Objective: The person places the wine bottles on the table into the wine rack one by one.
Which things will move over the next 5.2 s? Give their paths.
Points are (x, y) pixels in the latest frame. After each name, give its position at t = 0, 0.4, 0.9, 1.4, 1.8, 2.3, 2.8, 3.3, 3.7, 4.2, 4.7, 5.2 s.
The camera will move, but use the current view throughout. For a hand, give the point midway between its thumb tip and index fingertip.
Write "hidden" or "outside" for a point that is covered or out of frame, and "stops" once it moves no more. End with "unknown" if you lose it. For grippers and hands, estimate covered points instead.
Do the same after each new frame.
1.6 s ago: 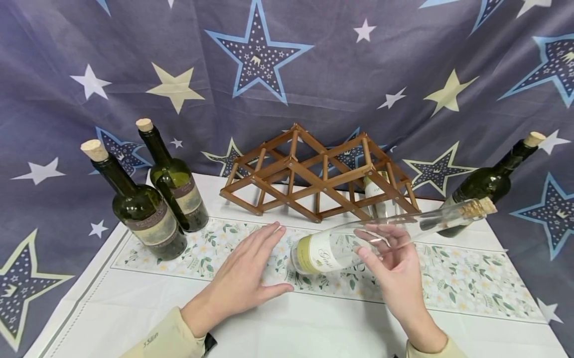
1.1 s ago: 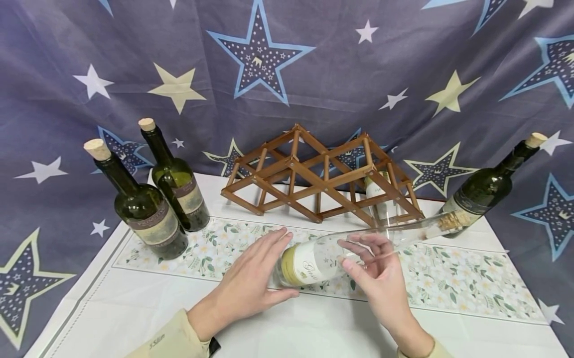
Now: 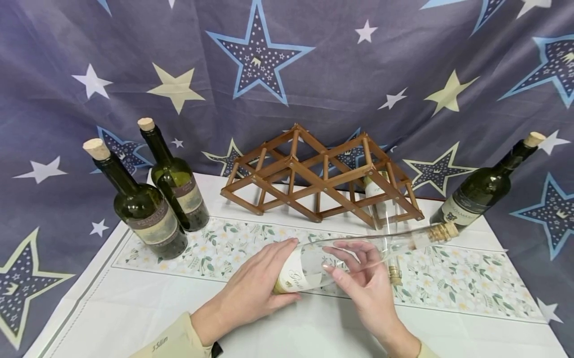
clear wine bottle with white and yellow label: (345, 260) (343, 260) (340, 256) (332, 249) (325, 243) (323, 241) (325, 246) (328, 253) (328, 256) stops
left hand: (292, 267) (291, 266) (288, 263) (283, 255) (277, 250) (274, 247) (274, 251) (275, 254) stops
right hand: (332, 256) (330, 257) (329, 254) (326, 254) (322, 261) (323, 271) (332, 264) (335, 255) stops

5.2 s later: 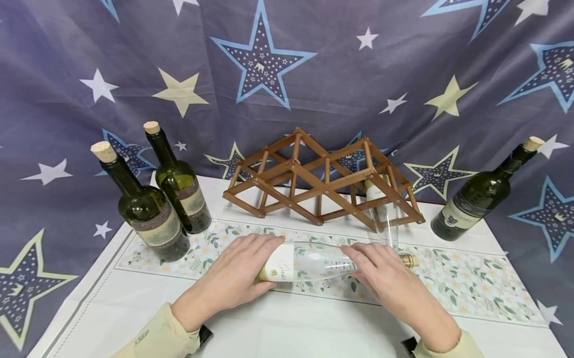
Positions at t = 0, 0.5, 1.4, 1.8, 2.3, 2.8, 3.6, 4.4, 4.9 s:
clear wine bottle with white and yellow label: (331, 262) (341, 263) (361, 263) (370, 261) (381, 260) (394, 256) (403, 249) (407, 246) (408, 245)
right hand: (337, 259) (348, 262) (375, 265) (385, 266) (399, 268) (411, 266) (421, 264) stops

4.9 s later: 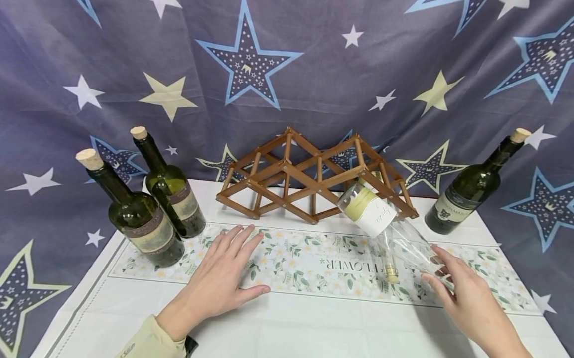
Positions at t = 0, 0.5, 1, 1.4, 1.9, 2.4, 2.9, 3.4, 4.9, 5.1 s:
clear wine bottle with white and yellow label: (401, 241) (400, 240) (398, 240) (395, 241) (393, 242) (388, 244) (381, 245) (376, 242) (365, 222) (363, 219)
right hand: (418, 259) (414, 258) (412, 258) (409, 260) (405, 264) (401, 269) (389, 273) (382, 266) (363, 245) (360, 243)

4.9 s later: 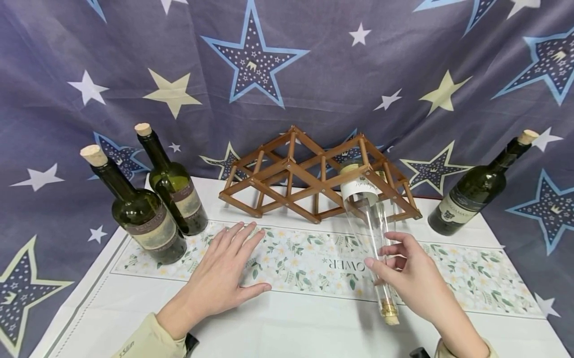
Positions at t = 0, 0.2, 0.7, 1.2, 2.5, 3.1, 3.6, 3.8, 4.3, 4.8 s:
clear wine bottle with white and yellow label: (370, 223) (367, 220) (363, 212) (361, 205) (358, 196) (358, 193) stops
right hand: (367, 245) (364, 243) (361, 237) (358, 229) (355, 213) (354, 209) (352, 206) stops

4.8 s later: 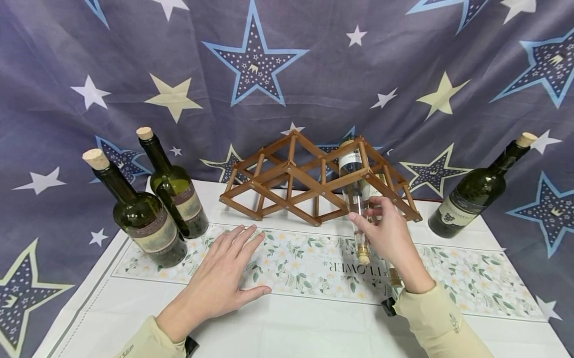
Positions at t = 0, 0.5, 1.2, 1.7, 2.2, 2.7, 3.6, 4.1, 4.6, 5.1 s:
right hand: (352, 205) (356, 207) (378, 207) (395, 206) (413, 206) (427, 205) (455, 201) (463, 198) (462, 198) (458, 201)

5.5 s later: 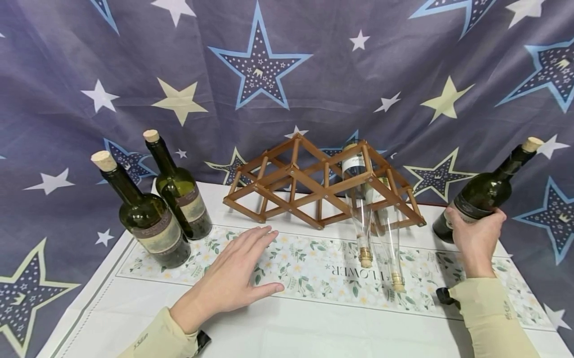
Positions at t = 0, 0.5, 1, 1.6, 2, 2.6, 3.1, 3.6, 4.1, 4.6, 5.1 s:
dark green wine bottle with grape label: (483, 196) (481, 197) (482, 196) (485, 192) (486, 189) (477, 184) (463, 182) (450, 183) (434, 187) (414, 192) (394, 197)
right hand: (462, 206) (461, 206) (461, 207) (465, 204) (466, 201) (457, 196) (448, 195) (440, 196) (430, 198) (417, 203) (406, 207)

